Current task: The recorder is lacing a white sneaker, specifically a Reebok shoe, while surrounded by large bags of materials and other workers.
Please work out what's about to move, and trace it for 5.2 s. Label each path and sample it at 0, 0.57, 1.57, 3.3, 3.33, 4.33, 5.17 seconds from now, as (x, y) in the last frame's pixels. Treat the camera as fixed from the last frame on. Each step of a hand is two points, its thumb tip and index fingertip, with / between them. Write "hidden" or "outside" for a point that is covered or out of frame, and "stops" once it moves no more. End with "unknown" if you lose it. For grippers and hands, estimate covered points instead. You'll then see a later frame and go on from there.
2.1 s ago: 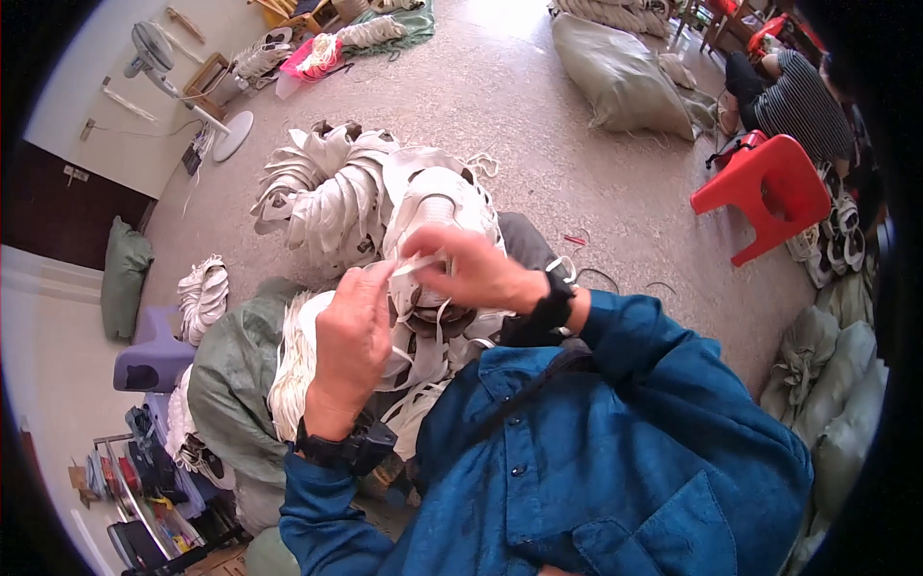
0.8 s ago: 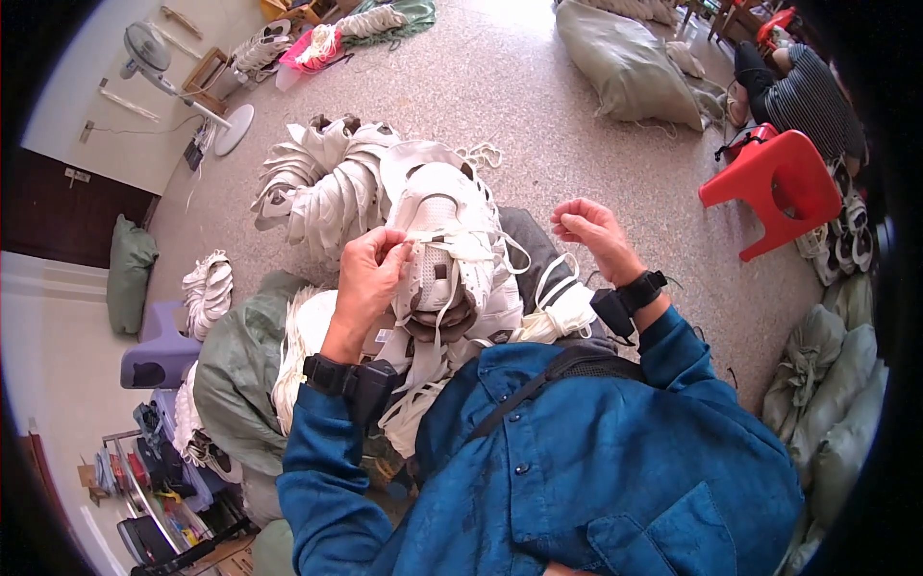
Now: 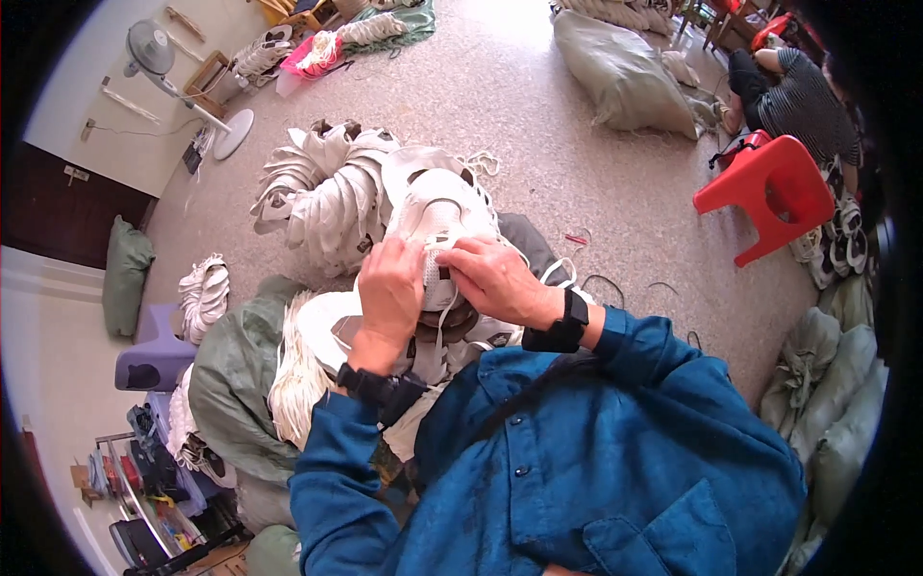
white shoelace: (438, 256) (430, 257) (471, 264) (453, 273) (454, 272) (463, 259) (461, 262)
left hand: (424, 261)/(417, 247) (415, 264)/(420, 249) (438, 257)/(442, 229) (428, 263)/(420, 253) (428, 262)/(420, 252) (368, 292)/(379, 270) (454, 306)/(447, 286)
right hand: (458, 278)/(445, 266) (450, 281)/(448, 270) (564, 267)/(560, 256) (519, 323)/(534, 320) (533, 332)/(548, 328) (646, 210)/(646, 233) (520, 267)/(513, 273)

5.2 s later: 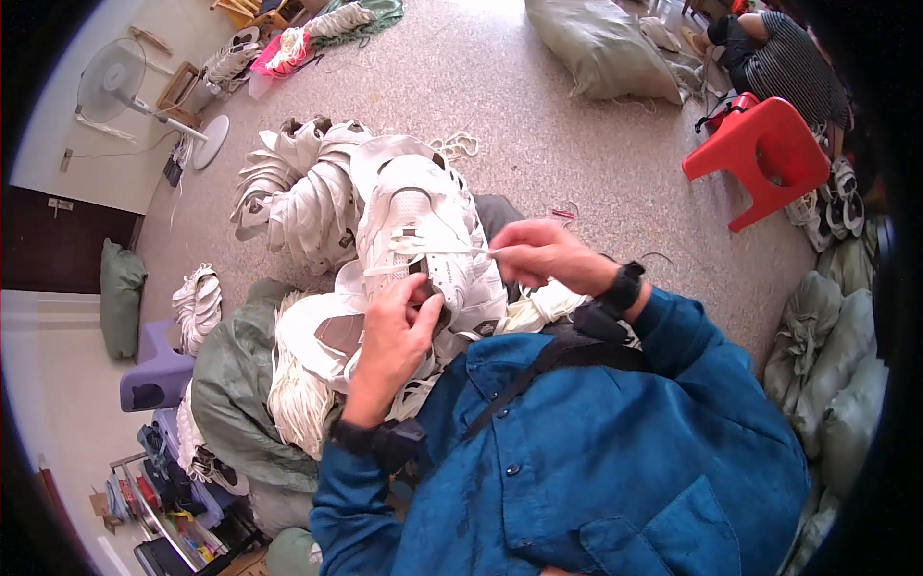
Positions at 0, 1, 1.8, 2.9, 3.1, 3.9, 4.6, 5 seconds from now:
white shoelace: (437, 252) (431, 246) (415, 254) (432, 249) (433, 245) (407, 298) (396, 270) (408, 275)
left hand: (432, 299)/(425, 278) (449, 277)/(442, 259) (432, 264)/(437, 255) (427, 270)/(423, 254) (418, 259)/(420, 245) (375, 390)/(363, 379) (356, 300)/(360, 284) (387, 306)/(396, 290)
right hand: (499, 252)/(493, 259) (460, 253)/(468, 249) (448, 276)/(471, 273) (445, 284)/(457, 248) (449, 272)/(448, 238) (444, 278)/(430, 243) (448, 280)/(433, 245) (420, 243)/(413, 240)

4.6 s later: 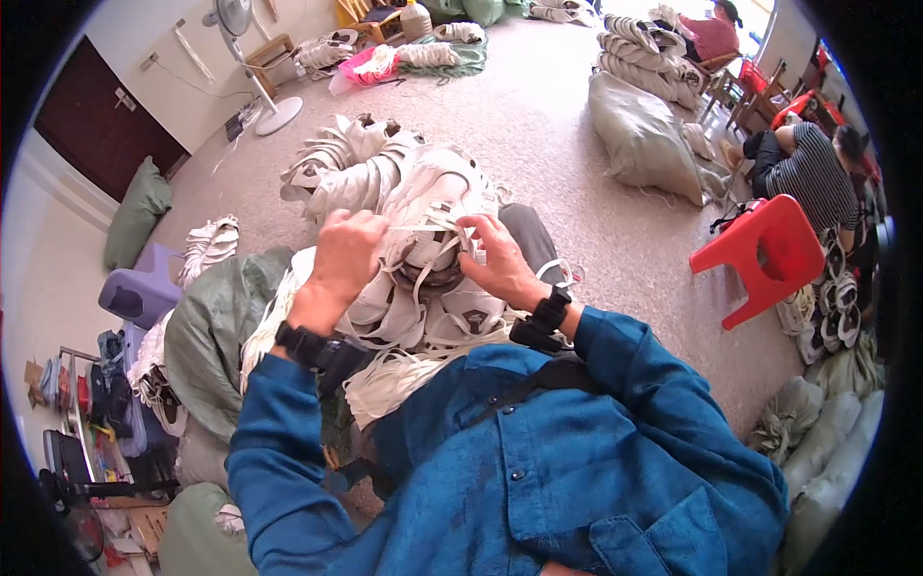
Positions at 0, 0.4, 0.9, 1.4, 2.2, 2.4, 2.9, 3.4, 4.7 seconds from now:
white shoelace: (425, 229) (437, 228) (466, 195) (442, 213) (438, 211) (441, 213) (433, 215) (488, 230) (456, 252)
left hand: (385, 240)/(393, 228) (416, 236)/(427, 226) (385, 216)/(391, 211) (413, 200)/(414, 202) (427, 207)/(425, 206) (430, 219)/(423, 213) (426, 223)/(426, 217) (418, 224)/(421, 209) (433, 227)/(428, 217)
right hand: (464, 256)/(461, 222) (452, 214)/(446, 213) (581, 152)/(567, 150) (561, 216)/(554, 206) (454, 230)/(441, 220) (455, 233)/(444, 222) (433, 228)/(444, 228) (637, 296)/(640, 310) (515, 315)/(521, 316)

